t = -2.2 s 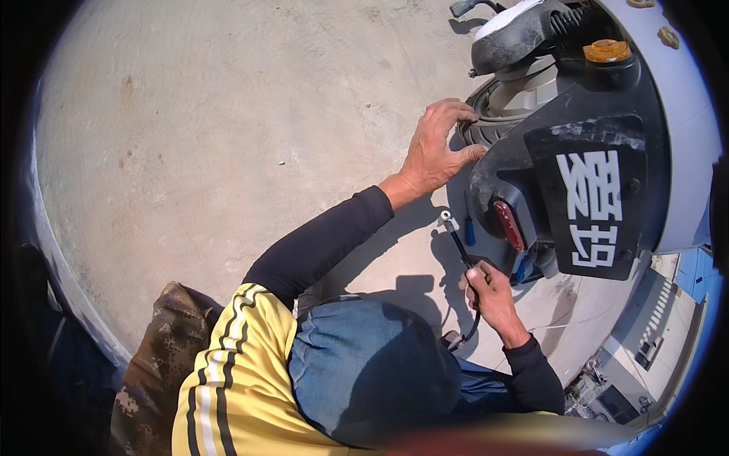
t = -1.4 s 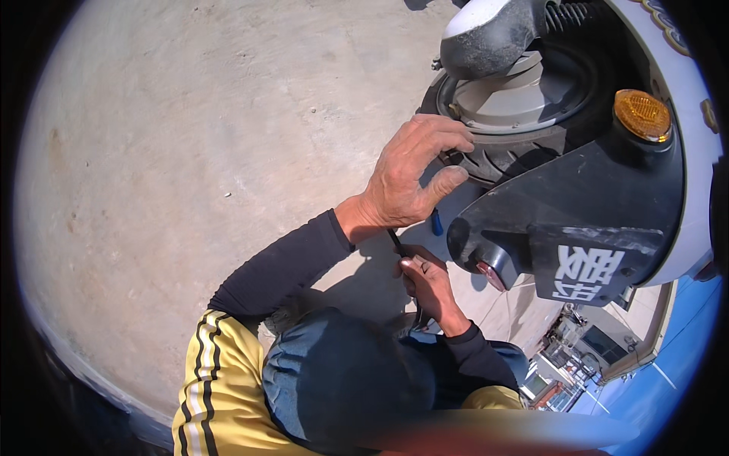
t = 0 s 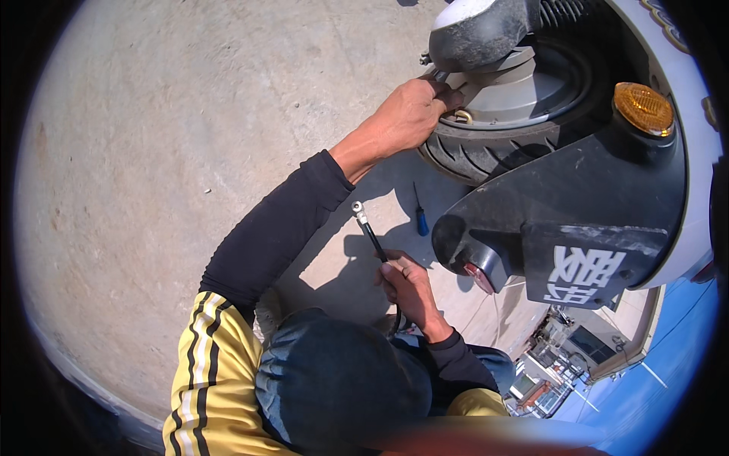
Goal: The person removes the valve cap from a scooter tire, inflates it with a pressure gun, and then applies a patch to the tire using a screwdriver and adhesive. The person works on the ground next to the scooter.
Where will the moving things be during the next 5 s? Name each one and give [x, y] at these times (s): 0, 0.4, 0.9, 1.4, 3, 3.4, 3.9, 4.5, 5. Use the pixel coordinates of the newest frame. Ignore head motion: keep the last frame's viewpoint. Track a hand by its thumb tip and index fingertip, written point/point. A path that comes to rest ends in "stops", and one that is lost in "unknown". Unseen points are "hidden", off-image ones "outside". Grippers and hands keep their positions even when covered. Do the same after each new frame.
pink tire inflator gun with gauge and hose: [379, 251] [377, 253] [377, 253] [380, 252] [403, 169] [407, 165] [401, 169] [385, 196] [406, 278]
small black valve cap: [449, 114] [450, 114] [450, 115] [450, 114] hidden hidden [367, 101] stops
left hand: [458, 105]/[454, 102] [461, 106]/[456, 104] [460, 103]/[456, 101] [456, 102]/[451, 96] [433, 101]/[425, 108] [440, 103]/[435, 108] [449, 104]/[451, 105] [476, 120]/[457, 108] [421, 94]/[407, 77]
right hand: [385, 269]/[376, 257] [381, 271]/[373, 259] [380, 272]/[372, 260] [381, 270]/[374, 258] [420, 169]/[401, 157] [421, 162]/[398, 149] [407, 160]/[387, 161] [413, 174]/[401, 159] [449, 268]/[453, 256]

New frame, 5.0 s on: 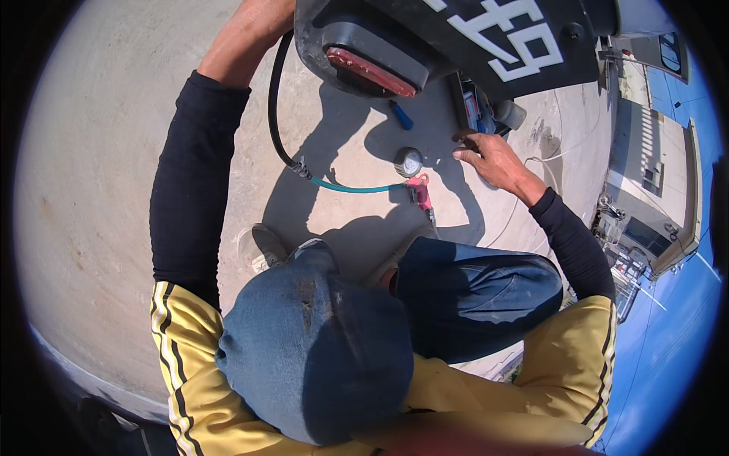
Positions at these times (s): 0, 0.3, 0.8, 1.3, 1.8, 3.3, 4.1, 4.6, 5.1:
pink tire inflator gun with gauge and hose: [416, 186] [416, 186] [422, 183] [408, 197] [413, 195] [452, 176] [436, 165] [425, 172] [430, 169]
left hand: outside [238, 3]/outside [250, 3]/outside outside outside [300, 37]/outside outside [308, 13]/outside outside
right hand: [456, 156]/[460, 144] [416, 196]/[433, 179] [403, 198]/[416, 186] [391, 214]/[399, 204] [396, 217]/[402, 202] [427, 196]/[431, 186] [414, 190]/[417, 176] [412, 206]/[413, 174] [405, 203]/[415, 185]

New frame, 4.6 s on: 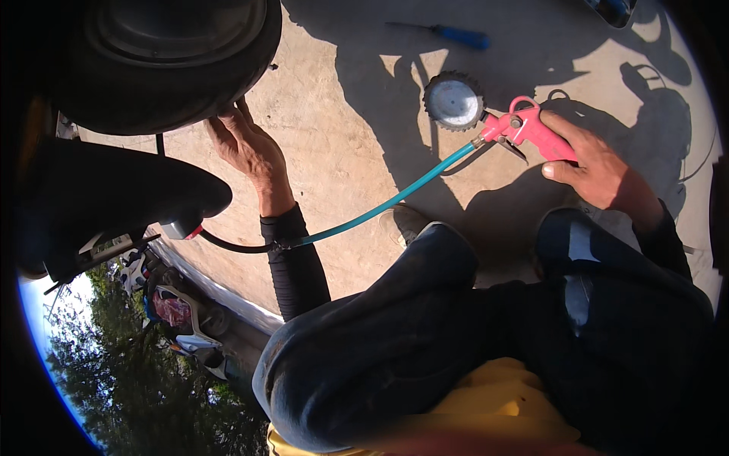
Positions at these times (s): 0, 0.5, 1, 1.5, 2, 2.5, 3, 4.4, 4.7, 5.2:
pink tire inflator gun with gauge and hose: [518, 125] [528, 118] [528, 112] [529, 114] [527, 112] [525, 111] [522, 117] [506, 115] stops
left hand: [220, 115]/[209, 89] [187, 138]/[198, 108] [237, 110]/[198, 103] [258, 87]/[207, 94] [269, 88]/[198, 95] [257, 94]/[198, 100] [258, 92]/[198, 99] [259, 88]/[213, 79] [260, 87]/[204, 83] [270, 77]/[198, 80]
right hand: [547, 169]/[542, 112] [534, 168]/[552, 128] [552, 145]/[547, 128] [554, 152]/[546, 130] [554, 151]/[546, 130] [552, 151]/[545, 131] [547, 149]/[545, 134] [530, 147]/[544, 126] [575, 99]/[566, 67] [478, 48]/[476, 27]

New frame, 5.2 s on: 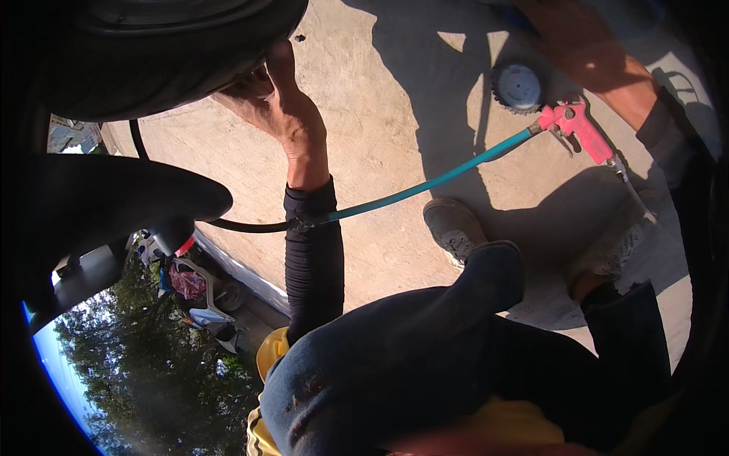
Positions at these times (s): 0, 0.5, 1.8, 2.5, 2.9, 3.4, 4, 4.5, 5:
blue-handled screwdriver: [515, 18] [358, 95] [335, 99] [325, 85] [325, 71] [367, 77] [333, 88] [330, 89] [346, 82]
left hand: [287, 48]/[203, 54] [264, 60]/[216, 53] [262, 63]/[220, 57] [262, 63]/[223, 56] [261, 60]/[227, 53] [262, 51]/[204, 53] [272, 55]/[215, 58] [273, 65]/[212, 60] [268, 61]/[236, 49]
right hand: [533, 35]/[532, 12] [365, 114]/[352, 70] [335, 119]/[325, 82] [343, 113]/[318, 73] [324, 95]/[309, 69] [369, 93]/[356, 64] [337, 103]/[322, 75] [332, 107]/[317, 76] [343, 102]/[314, 66]

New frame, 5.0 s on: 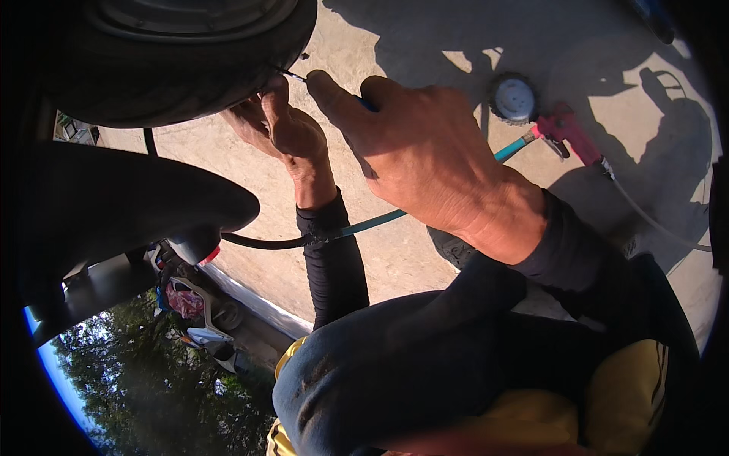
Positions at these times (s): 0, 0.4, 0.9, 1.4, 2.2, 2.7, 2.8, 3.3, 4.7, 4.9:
pink tire inflator gun with gauge and hose: [558, 127] [558, 127] [558, 127] [558, 127] [558, 127] [558, 127] [558, 127] [558, 127] [574, 132] [574, 133]
blue-handled screwdriver: [355, 100] [343, 101] [357, 90] [336, 101] [338, 100] [347, 96] [346, 97] [369, 118] stops
left hand: [276, 79]/[242, 67] [268, 87]/[240, 69] [257, 90]/[239, 69] [265, 93]/[243, 67] [267, 89]/[242, 64] [249, 117]/[239, 86] [229, 148]/[223, 102] [208, 165]/[203, 129] [252, 89]/[241, 66] [246, 93]/[236, 69]
right hand: [354, 119]/[325, 85] [358, 122]/[319, 79] [345, 107]/[325, 79] [350, 116]/[318, 75] [340, 106]/[322, 80] [339, 103]/[338, 65] [339, 104]/[348, 68] [353, 232]/[330, 195] [388, 259]/[383, 240] [384, 258]/[377, 236]

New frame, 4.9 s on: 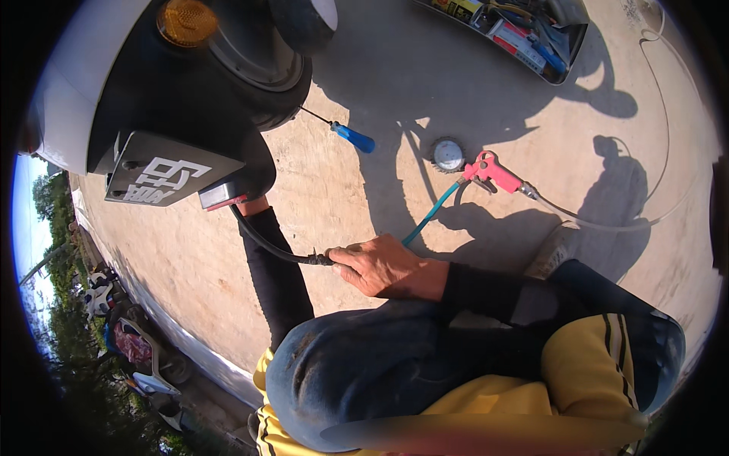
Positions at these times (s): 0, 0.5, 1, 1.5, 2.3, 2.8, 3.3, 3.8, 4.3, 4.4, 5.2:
pink tire inflator gun with gauge and hose: [485, 170] [487, 169] [491, 169] [568, 127] [592, 55] [534, 23] [528, 19] [531, 16] [538, 7] outside [522, 12]
left hand: [247, 134]/[240, 115] [216, 147]/[215, 126] [270, 153]/[255, 123] [279, 127]/[265, 109] [253, 132]/[246, 110] [246, 132]/[231, 106] [249, 127]/[224, 108] [246, 128]/[222, 112] stops
right hand: [338, 271]/[333, 254] [339, 257]/[327, 243] [356, 267]/[347, 254] [474, 227]/[474, 222] unknown

